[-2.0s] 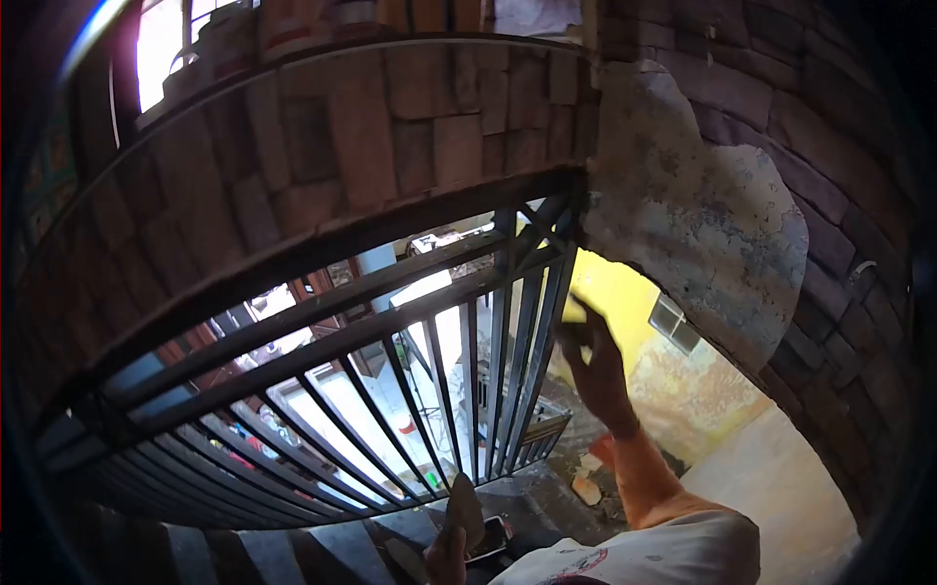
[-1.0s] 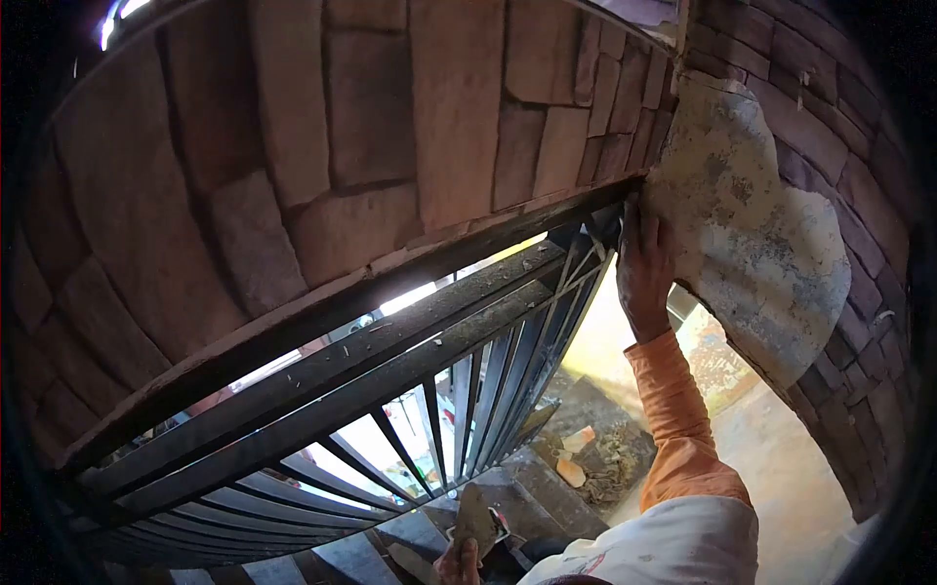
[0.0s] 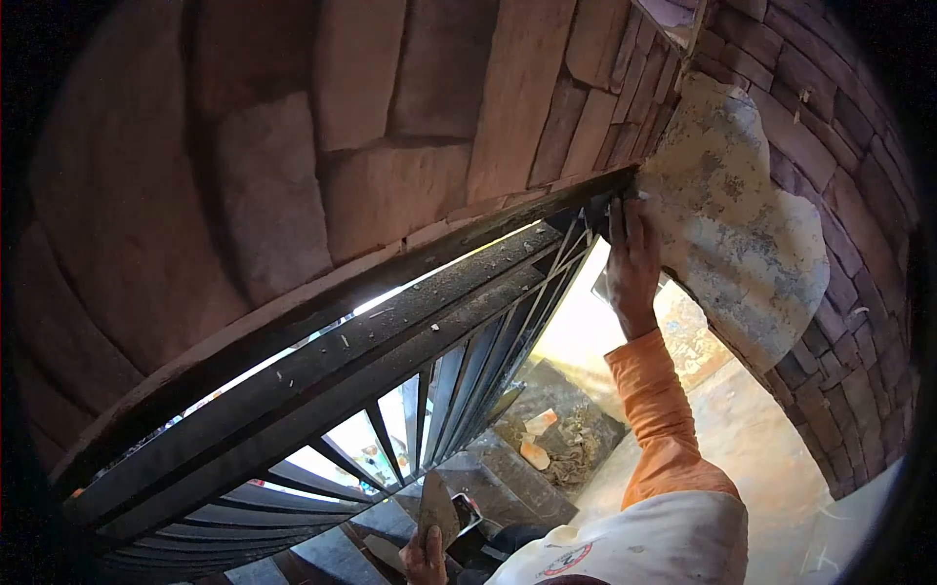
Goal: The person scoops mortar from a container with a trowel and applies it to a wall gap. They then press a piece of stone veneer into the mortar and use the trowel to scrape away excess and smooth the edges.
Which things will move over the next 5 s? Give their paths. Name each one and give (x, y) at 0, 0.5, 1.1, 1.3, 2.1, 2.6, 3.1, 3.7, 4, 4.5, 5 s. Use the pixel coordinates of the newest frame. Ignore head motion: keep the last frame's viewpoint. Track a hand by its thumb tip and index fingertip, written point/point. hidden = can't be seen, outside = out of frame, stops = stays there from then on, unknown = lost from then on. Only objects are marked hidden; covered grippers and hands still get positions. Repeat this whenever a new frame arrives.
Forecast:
right hand: (622, 232)/(620, 198) (606, 244)/(609, 215) (630, 221)/(636, 195) (631, 206)/(637, 182) (631, 210)/(632, 186) (627, 208)/(632, 183) (631, 191)/(640, 180) (632, 224)/(636, 184) (622, 245)/(632, 211) (608, 253)/(608, 218) (614, 240)/(616, 205)

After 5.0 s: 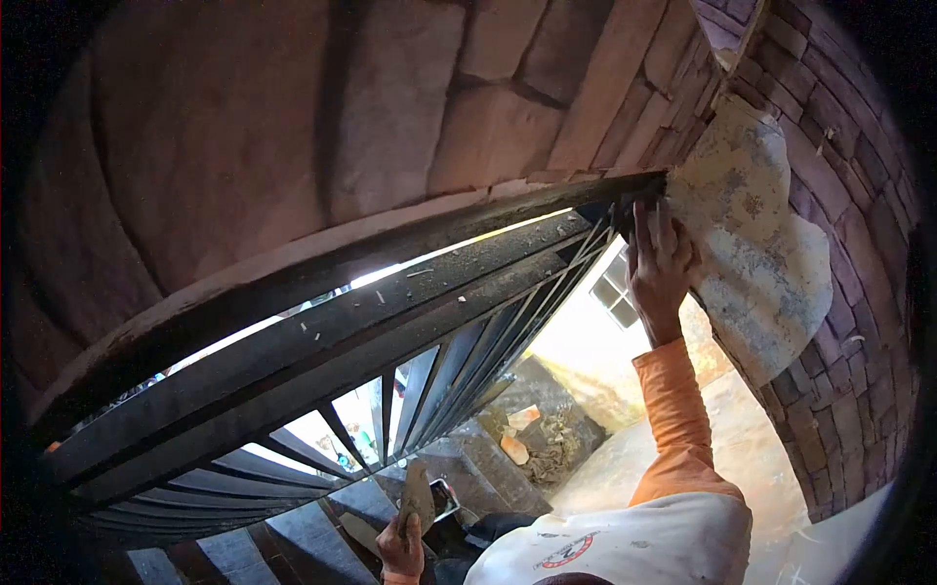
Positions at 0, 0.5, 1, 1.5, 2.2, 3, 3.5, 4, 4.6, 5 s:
pointed metal trowel: (416, 503) (424, 499) (420, 504) (424, 500) (431, 500) (433, 496) (437, 499) (435, 499) (430, 498) (442, 487)
left hand: (415, 517)/(415, 523) (422, 511)/(421, 515) (417, 518)/(415, 520) (421, 516)/(419, 515) (427, 517)/(426, 514) (430, 512)/(430, 515) (435, 514)/(432, 512) (435, 513)/(432, 510) (430, 511)/(427, 514) (438, 502)/(435, 501)
right hand: (635, 239)/(642, 206) (638, 233)/(648, 200) (642, 228)/(651, 196) (652, 222)/(665, 188) (649, 225)/(654, 189) (619, 258)/(638, 216) (624, 246)/(650, 203) (629, 234)/(667, 189) (618, 266)/(626, 222) (624, 256)/(627, 212)

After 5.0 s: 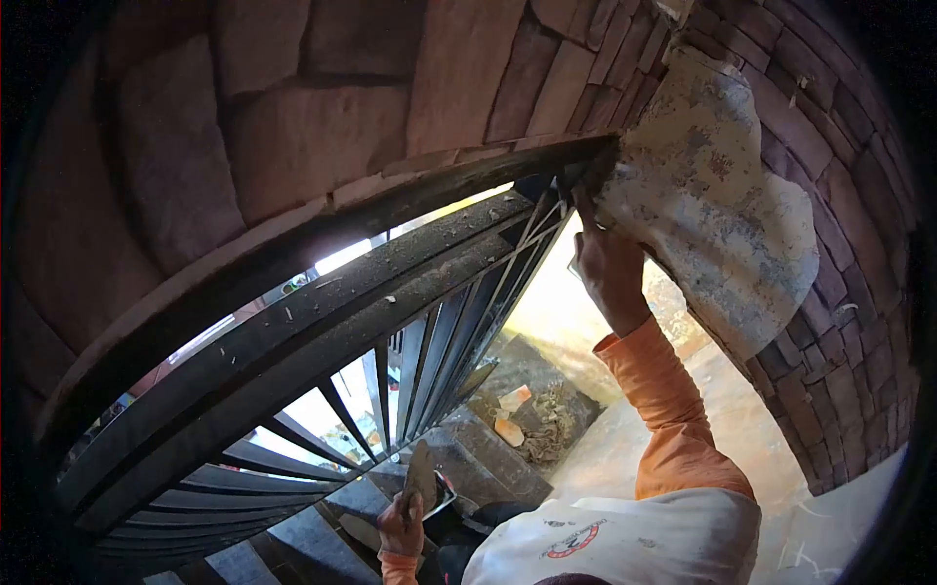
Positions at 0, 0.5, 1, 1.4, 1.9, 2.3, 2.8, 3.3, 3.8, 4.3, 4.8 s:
pointed metal trowel: (419, 484) (414, 493) (410, 491) (407, 496) (407, 491) (411, 489) (408, 501) (427, 471) (564, 369) (601, 345) (588, 249)
left hand: (417, 500)/(414, 499) (413, 509)/(411, 511) (408, 509)/(408, 504) (407, 513)/(405, 510) (408, 506)/(405, 506) (410, 505)/(406, 506) (408, 518)/(403, 513) (421, 488)/(430, 488) (554, 387)/(561, 389) (450, 390)/(423, 349) (416, 390)/(352, 309)
right hand: (582, 231)/(579, 185) (569, 243)/(592, 189) (571, 234)/(595, 182) (578, 237)/(582, 186) (586, 231)/(605, 177) (574, 226)/(604, 170) (579, 222)/(611, 170) (543, 377)/(543, 367) (544, 437)/(553, 410) (574, 399)/(573, 385) (569, 290)/(551, 287)

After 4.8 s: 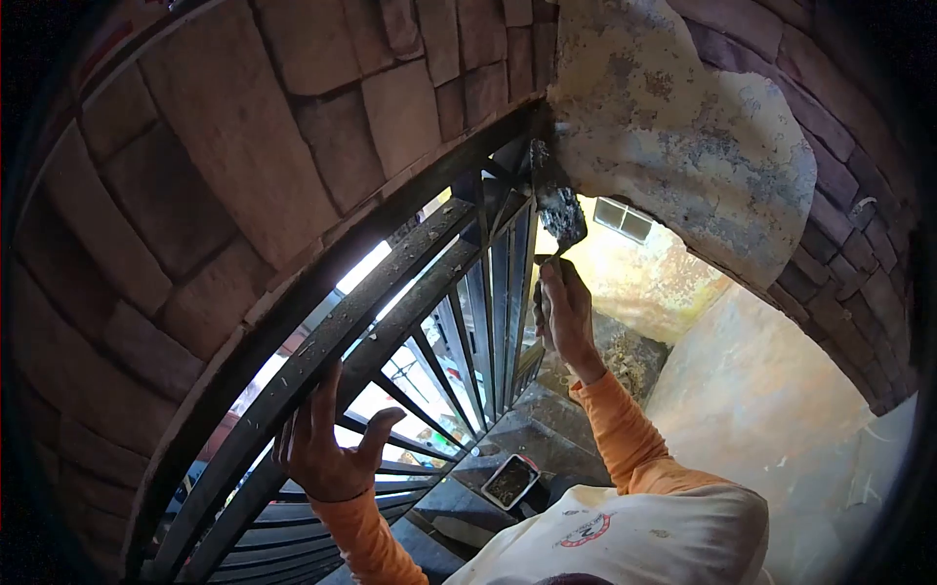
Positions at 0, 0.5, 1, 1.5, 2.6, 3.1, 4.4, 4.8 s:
pointed metal trowel: (559, 219) (561, 219) (563, 207) (562, 178) (569, 178) (559, 196) (560, 196) (562, 184)
right hand: (549, 268)/(536, 267) (554, 266)/(537, 266) (552, 249)/(535, 251) (558, 233)/(538, 234) (563, 233)/(544, 236) (553, 244)/(537, 251) (554, 246)/(539, 255) (556, 239)/(543, 252)

